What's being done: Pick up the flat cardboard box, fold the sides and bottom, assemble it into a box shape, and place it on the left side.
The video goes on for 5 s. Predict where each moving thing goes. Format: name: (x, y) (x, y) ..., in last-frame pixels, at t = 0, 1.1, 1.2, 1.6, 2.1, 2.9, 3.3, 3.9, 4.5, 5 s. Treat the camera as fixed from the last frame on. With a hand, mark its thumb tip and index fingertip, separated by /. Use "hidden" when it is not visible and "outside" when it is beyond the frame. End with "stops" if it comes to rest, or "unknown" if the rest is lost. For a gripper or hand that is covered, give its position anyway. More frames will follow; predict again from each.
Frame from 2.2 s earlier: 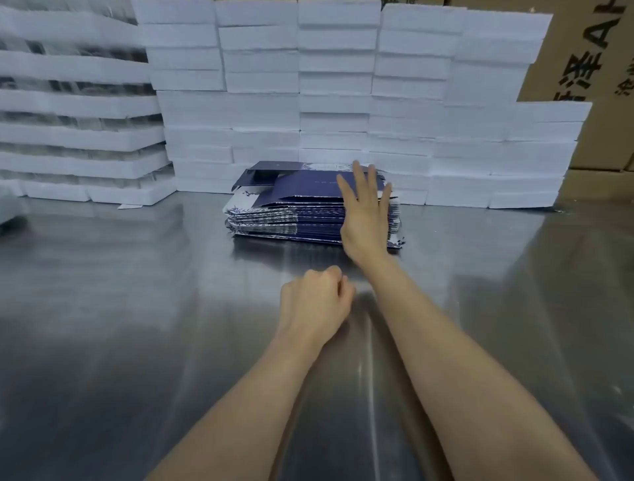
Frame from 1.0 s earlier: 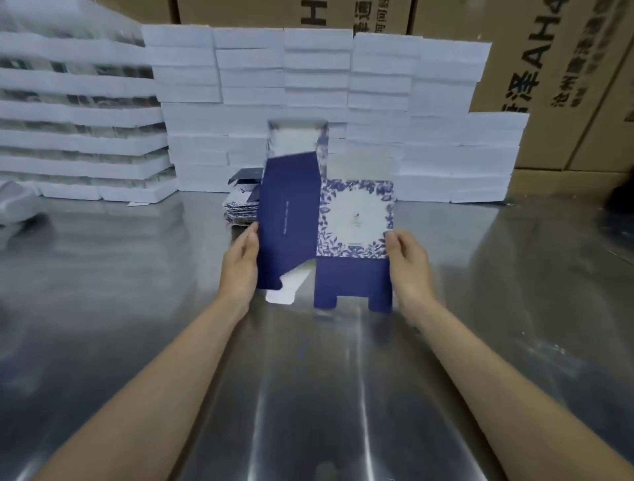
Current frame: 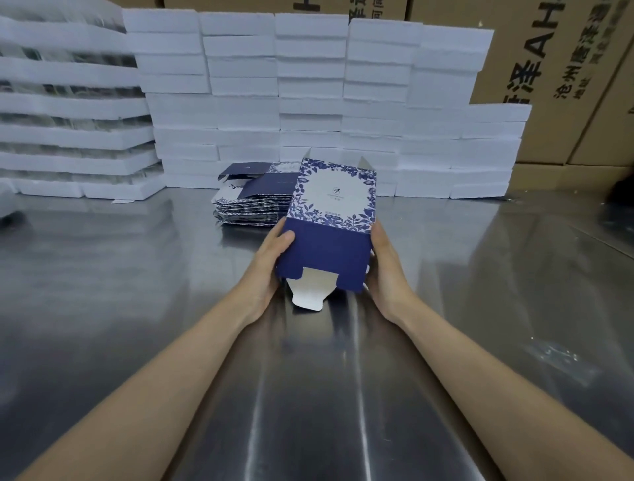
navy and white floral cardboard box: (329, 223) (307, 205) (310, 206) (318, 211) (294, 227) (329, 231) (323, 236) (330, 236) (330, 230) (329, 221)
left hand: (296, 230)/(302, 216) (265, 202)/(271, 194) (265, 205)/(272, 206) (281, 218)/(285, 203) (278, 226)/(295, 220) (293, 245)/(285, 219) (284, 246)/(277, 214) (287, 250)/(283, 211) (301, 251)/(283, 204) (302, 253)/(304, 221)
right hand: (367, 218)/(353, 212) (345, 230)/(360, 201) (344, 230)/(363, 201) (339, 235)/(360, 206) (309, 258)/(321, 221) (353, 231)/(368, 217) (363, 240)/(393, 183) (363, 252)/(354, 225) (338, 245)/(355, 185) (361, 219)/(360, 175)

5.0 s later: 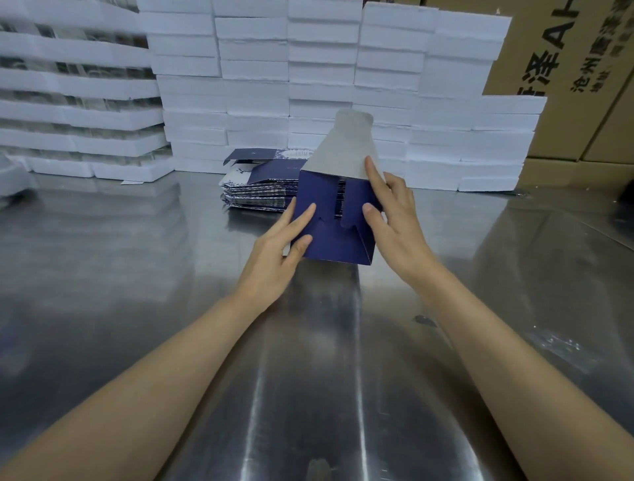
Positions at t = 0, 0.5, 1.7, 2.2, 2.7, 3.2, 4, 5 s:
navy and white floral cardboard box: (336, 203) (339, 205) (344, 221) (339, 219) (329, 187) (334, 201) (324, 225) (317, 236)
left hand: (308, 235)/(311, 203) (307, 235)/(313, 203) (317, 242)/(319, 202) (304, 231)/(287, 189) (286, 207)/(284, 189) (280, 220)/(293, 202) (299, 220)/(292, 191) (279, 244)/(253, 201)
right hand: (368, 202)/(369, 158) (370, 197)/(373, 156) (362, 218)/(372, 182) (375, 207)/(379, 176) (372, 208)/(370, 204) (382, 199)/(367, 203) (338, 224)/(359, 195) (367, 219)/(370, 196)

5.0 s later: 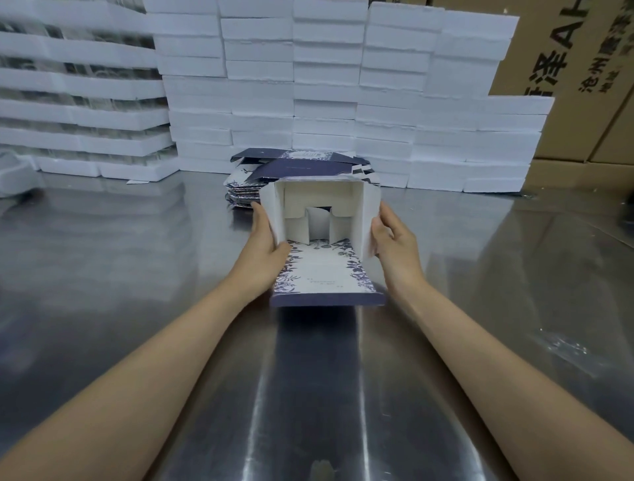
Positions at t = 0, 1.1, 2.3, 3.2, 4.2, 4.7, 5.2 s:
navy and white floral cardboard box: (321, 236) (367, 251) (329, 226) (335, 221) (327, 229) stops
left hand: (283, 244)/(258, 200) (312, 254)/(323, 197) (291, 223)/(288, 193) (289, 199)/(277, 176) (297, 209)/(295, 155) (301, 217)/(312, 160) (305, 217)/(321, 160)
right hand: (371, 219)/(374, 196) (342, 223)/(341, 220) (386, 202)/(385, 183) (385, 208)/(397, 194) (360, 212)/(371, 158) (359, 216)/(366, 159) (384, 146)/(352, 154)

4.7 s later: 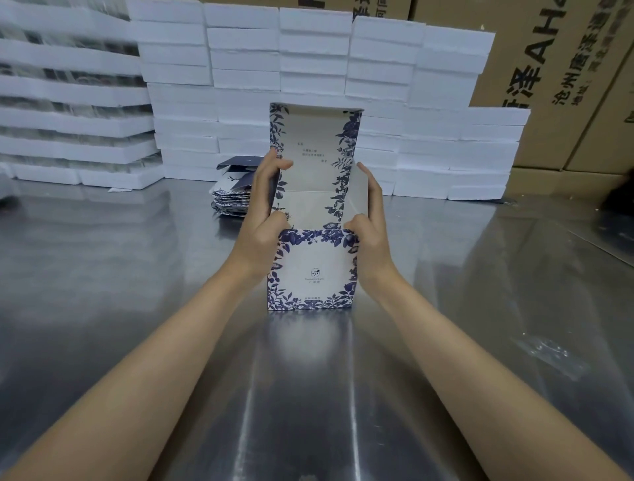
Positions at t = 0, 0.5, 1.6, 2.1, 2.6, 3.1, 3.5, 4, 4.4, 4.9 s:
navy and white floral cardboard box: (313, 236) (316, 237) (318, 238) (321, 239) (315, 238) (314, 240) (310, 242) (311, 245) (310, 245) (316, 249)
left hand: (287, 226)/(297, 169) (290, 225)/(307, 168) (290, 212)/(297, 210) (310, 240)/(276, 191) (301, 233)/(274, 185) (291, 207)/(293, 200) (287, 201)/(291, 204) (283, 200)/(303, 194) (296, 194)/(303, 197) (310, 192)/(313, 191)
right hand: (345, 223)/(351, 167) (369, 155)/(337, 162) (343, 199)/(332, 188) (351, 197)/(344, 179) (321, 229)/(316, 193) (328, 206)/(319, 196) (325, 202)/(318, 199) (335, 201)/(315, 193) (330, 192)/(314, 195) (335, 199)/(323, 190)

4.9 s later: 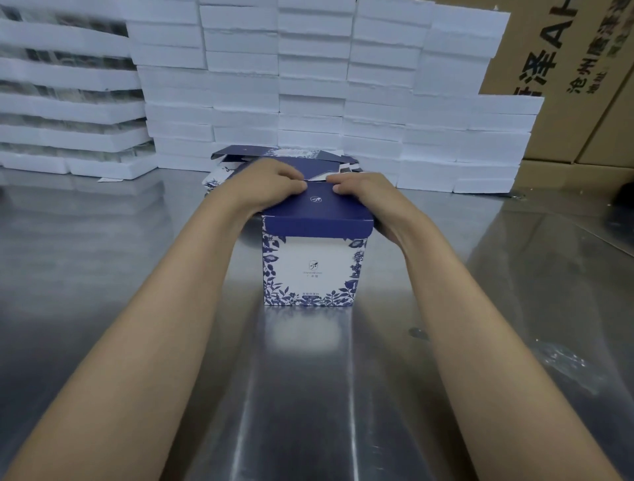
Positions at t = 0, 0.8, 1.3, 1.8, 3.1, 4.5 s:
navy and white floral cardboard box: (314, 246) (315, 253) (318, 255) (316, 262) (308, 231) (188, 150)
left hand: (308, 184)/(312, 183) (302, 186)/(312, 192) (282, 189)/(289, 175) (275, 190)/(279, 175) (311, 234)/(291, 195) (191, 183)/(189, 161)
right hand: (335, 191)/(322, 182) (324, 187)/(324, 188) (330, 185)/(326, 187) (351, 222)/(336, 219) (345, 235)/(338, 196) (266, 241)/(258, 248)

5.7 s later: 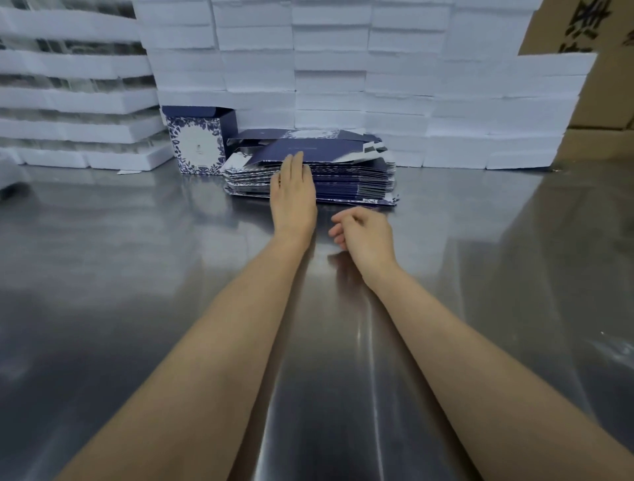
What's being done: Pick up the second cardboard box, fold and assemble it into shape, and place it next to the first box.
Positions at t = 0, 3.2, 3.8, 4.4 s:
navy and white floral cardboard box: (307, 148) hidden (332, 195) (345, 189)

